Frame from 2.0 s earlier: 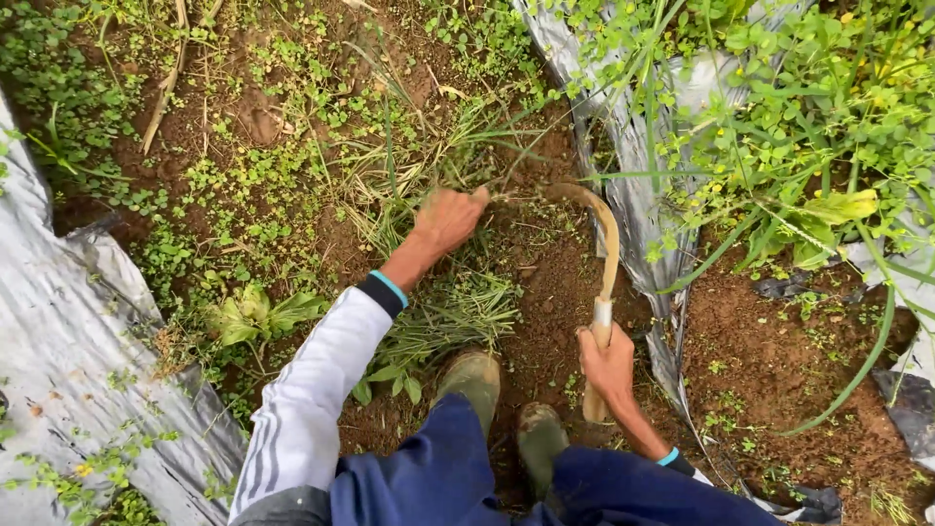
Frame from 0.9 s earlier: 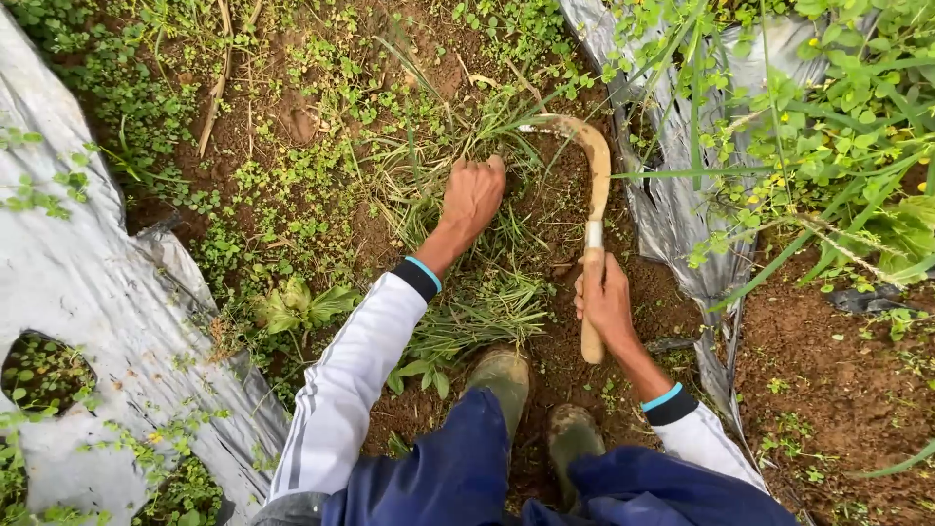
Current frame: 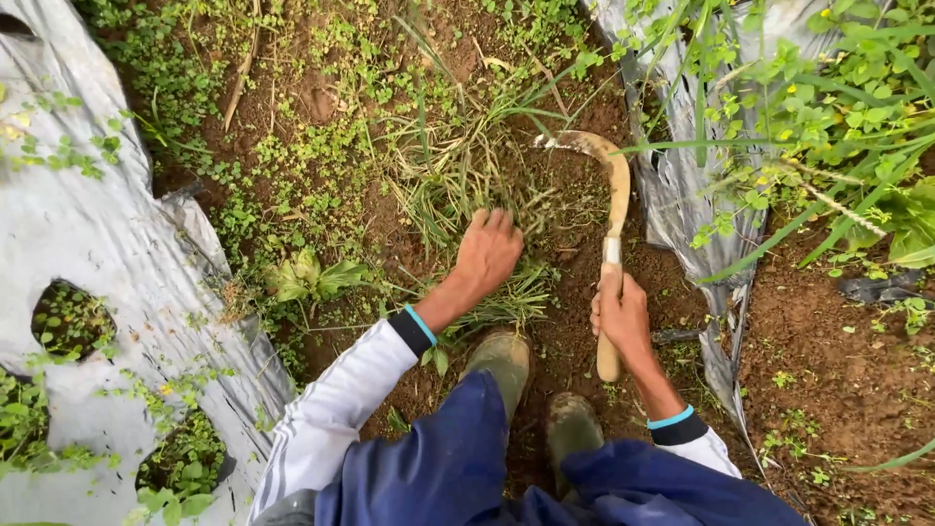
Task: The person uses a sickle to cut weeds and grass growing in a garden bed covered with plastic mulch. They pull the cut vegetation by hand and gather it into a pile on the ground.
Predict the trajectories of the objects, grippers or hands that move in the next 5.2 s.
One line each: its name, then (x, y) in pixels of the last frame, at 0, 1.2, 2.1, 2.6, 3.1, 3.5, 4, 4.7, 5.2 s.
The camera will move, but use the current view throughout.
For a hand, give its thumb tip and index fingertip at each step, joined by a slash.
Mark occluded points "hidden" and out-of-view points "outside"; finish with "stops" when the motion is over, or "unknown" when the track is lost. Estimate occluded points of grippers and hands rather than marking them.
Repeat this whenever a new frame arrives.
sickle with wooden handle: (617, 222) (617, 220) (572, 172) (572, 176) (558, 166) (566, 189) (568, 180) (567, 174) (570, 187)
left hand: (507, 249)/(511, 235) (498, 237)/(501, 214) (477, 146)/(467, 151) (471, 148)/(468, 152) (472, 157)/(471, 157) (465, 174)/(465, 176) (478, 174)/(462, 163) (472, 155)/(469, 155) (474, 184)/(477, 180)
right hand: (607, 274)/(598, 291) (604, 275)/(592, 288) (568, 218)/(564, 243) (566, 225)/(566, 248) (559, 212)/(558, 235) (567, 238)/(560, 258) (570, 226)/(566, 247) (568, 221)/(569, 247) (568, 233)/(565, 259)

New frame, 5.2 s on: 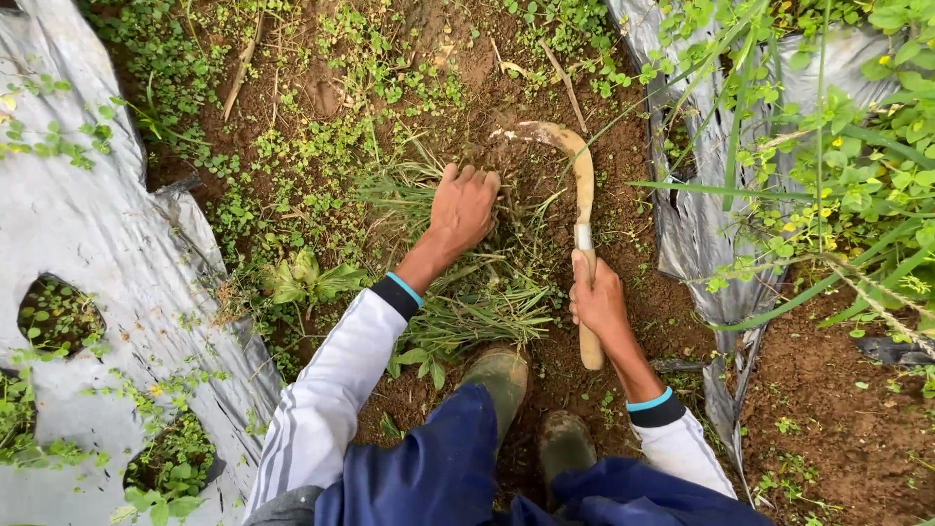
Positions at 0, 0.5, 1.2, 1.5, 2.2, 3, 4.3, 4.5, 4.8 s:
sickle with wooden handle: (584, 209) (567, 211) (539, 236) (550, 266) (575, 301) (640, 304) (613, 354) (666, 349) (628, 325)
bunch of cut grass and weeds: (475, 273) (463, 279) (460, 278) (458, 278) (433, 278) (434, 289) (420, 298) (419, 296) (411, 303)
left hand: (483, 196)/(487, 192) (464, 208)/(458, 169) (444, 209)/(445, 210) (445, 230)/(452, 225) (444, 289)/(450, 281) (515, 294)/(545, 257) (518, 297)/(550, 276) (526, 296)/(541, 286) (447, 309)/(449, 309)
right hand: (579, 257)/(573, 282) (569, 259)/(563, 285) (541, 283)/(546, 305) (554, 315)/(559, 336) (585, 350)/(584, 371) (623, 354)/(614, 365) (614, 402)/(612, 420) (643, 398)/(635, 408) (615, 374)/(609, 389)

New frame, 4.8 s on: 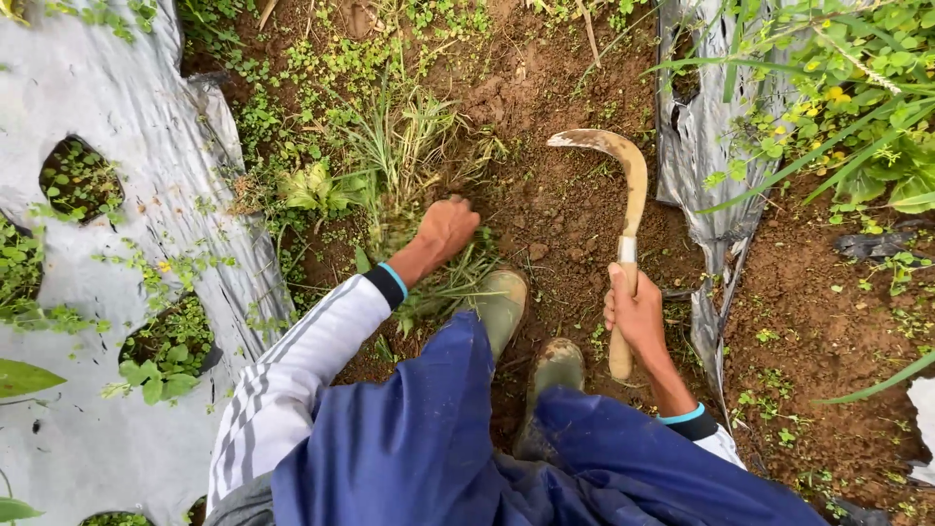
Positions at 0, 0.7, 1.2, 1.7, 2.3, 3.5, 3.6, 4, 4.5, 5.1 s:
sickle with wooden handle: (631, 224) (582, 220) (593, 195) (662, 171) (622, 196) (566, 190) (559, 190) (554, 234) (542, 248) (557, 234)
bunch of cut grass and weeds: (421, 219) (404, 192) (409, 198) (414, 193) (411, 200) (393, 216) (394, 223) (395, 223) (401, 219) (394, 199)
left hand: (455, 229)/(456, 231) (489, 167)/(480, 140) (474, 168)/(469, 170) (475, 163)/(470, 165) (462, 219)/(459, 214) (372, 230)/(373, 219) (373, 229)/(376, 212) (409, 299)/(393, 218) (404, 272)/(425, 214) (488, 187)/(507, 152)
right hand: (615, 271)/(608, 287) (573, 270)/(578, 272) (574, 246)/(572, 257) (596, 208)/(589, 221) (582, 244)/(578, 253) (545, 248)/(545, 254) (539, 249)/(540, 255) (542, 288)/(544, 296) (542, 303)/(547, 309) (563, 281)/(556, 298)

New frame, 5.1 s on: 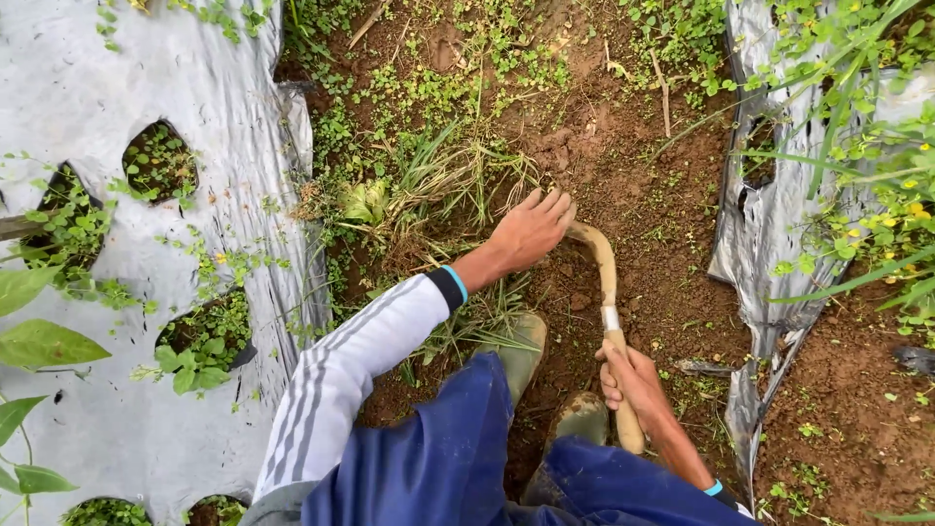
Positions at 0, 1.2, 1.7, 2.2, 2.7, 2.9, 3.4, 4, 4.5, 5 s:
sickle with wooden handle: (608, 295) (625, 207) (616, 183) (572, 208) (590, 184) (567, 177) (578, 175) (536, 222) (548, 196) (539, 285)
bunch of cut grass and weeds: (453, 234) (459, 240) (449, 246) (447, 234) (444, 257) (446, 261) (444, 260) (441, 266) (442, 275) (449, 270)
left hand: (546, 238)/(571, 208) (475, 176)/(471, 190) (459, 193)/(450, 194) (510, 176)/(502, 137) (458, 177)/(456, 183) (459, 174)/(457, 181) (450, 186)/(448, 192) (429, 258)/(434, 249) (434, 311)/(444, 260) (455, 290)/(467, 228)
right hand: (609, 343)/(597, 358) (585, 267)/(582, 268) (574, 243)/(574, 243) (552, 271)/(554, 274) (563, 248)/(564, 248) (554, 241)/(554, 241) (547, 240)/(547, 237) (545, 283)/(543, 284) (532, 264)/(537, 261) (551, 349)/(554, 352)

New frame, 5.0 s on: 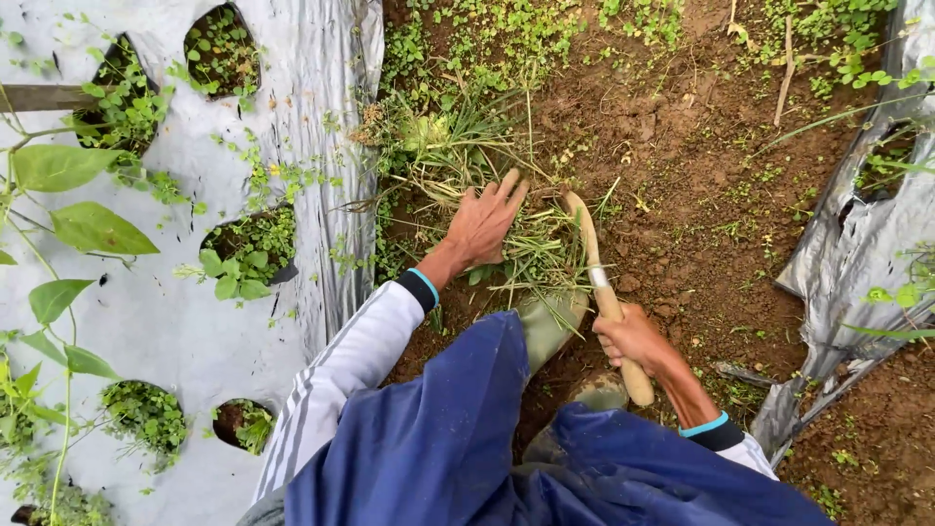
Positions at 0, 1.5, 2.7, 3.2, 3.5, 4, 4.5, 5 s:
sickle with wooden handle: (593, 256) (676, 215) (715, 260) (628, 285) (682, 313) (790, 364) (793, 345) (617, 228)
bunch of cut grass and weeds: (500, 222) (518, 217) (524, 230) (545, 224) (582, 228) (696, 263) (698, 255) (732, 232)
left hand: (501, 245)/(529, 181) (507, 247)/(531, 195) (521, 230)/(569, 222) (551, 226)/(577, 220) (599, 234)/(639, 218) (734, 256)/(765, 262) (666, 278)/(753, 278) (555, 210)/(542, 188)
right hand: (592, 323)/(594, 326) (631, 277)/(628, 278) (662, 318)/(661, 318) (613, 349)/(607, 357) (659, 386)/(661, 391) (741, 444)/(734, 443) (740, 391)/(748, 396) (619, 281)/(632, 286)

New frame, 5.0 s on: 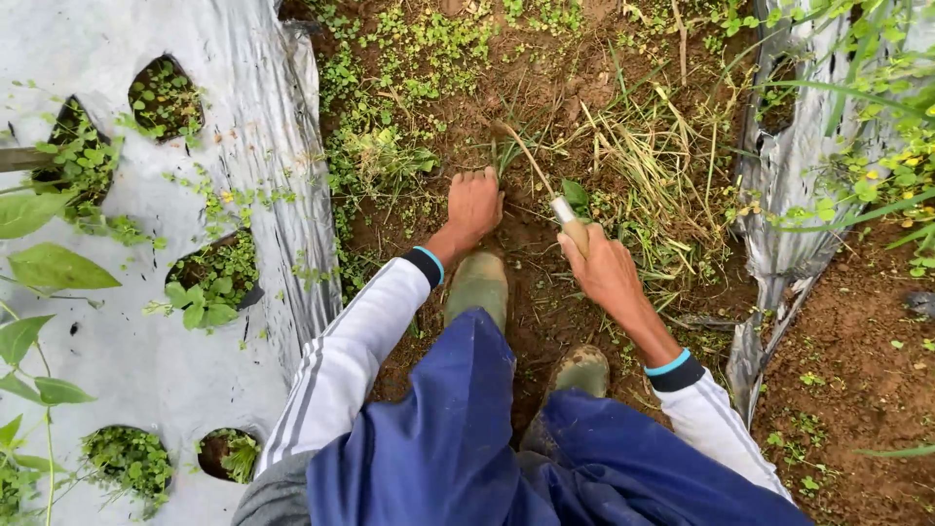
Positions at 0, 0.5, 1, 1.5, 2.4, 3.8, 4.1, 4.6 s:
sickle with wooden handle: (552, 194) (692, 236) (546, 196) (573, 160) (540, 43) (563, 40) (550, 42) (508, 64)
broad-leaf pale green weed: (383, 156) (383, 156) (397, 168) (473, 159) (424, 104) (445, 94) stops
left hand: (504, 196)/(489, 178) (548, 211)/(566, 182) (399, 183)/(390, 164) (446, 166)/(456, 172) (420, 141)/(414, 114) (437, 138)/(451, 114) (434, 139)/(447, 117) (415, 140)/(430, 114)
right hand: (562, 241)/(578, 246) (669, 288)/(678, 306) (553, 251)/(558, 275) (565, 220)/(567, 232) (525, 113)/(528, 126) (525, 108)/(529, 111) (516, 111)/(517, 114) (508, 126)/(508, 129)

